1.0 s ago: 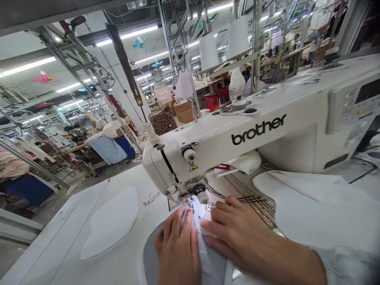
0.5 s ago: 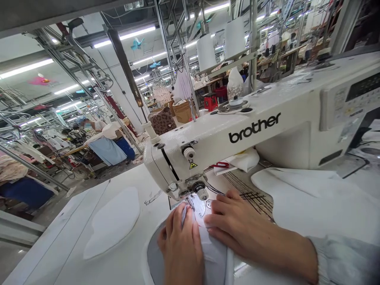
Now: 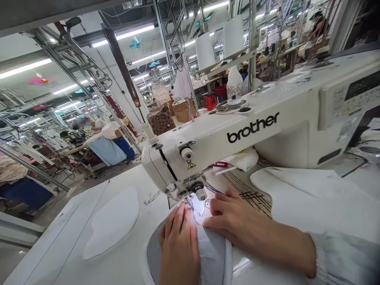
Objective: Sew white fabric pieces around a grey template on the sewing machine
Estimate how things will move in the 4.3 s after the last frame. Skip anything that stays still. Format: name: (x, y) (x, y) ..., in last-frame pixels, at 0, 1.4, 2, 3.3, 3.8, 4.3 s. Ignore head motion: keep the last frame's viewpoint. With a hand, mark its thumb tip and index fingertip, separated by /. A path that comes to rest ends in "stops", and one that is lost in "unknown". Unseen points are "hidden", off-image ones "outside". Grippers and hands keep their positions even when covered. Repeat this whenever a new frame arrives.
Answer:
grey template with white fabric piece: (189, 249) (183, 237) (179, 231) (176, 226) (177, 220) (173, 217)
left hand: (188, 224)/(189, 208) (185, 210)/(188, 205) (184, 207)/(186, 215) (181, 211)/(182, 204) (183, 207)/(181, 216) (181, 204)/(186, 208)
right hand: (210, 223)/(214, 234) (207, 216)/(209, 221) (205, 220)/(204, 221) (202, 226)/(203, 225) (200, 232)/(202, 228) (200, 229)/(193, 225)

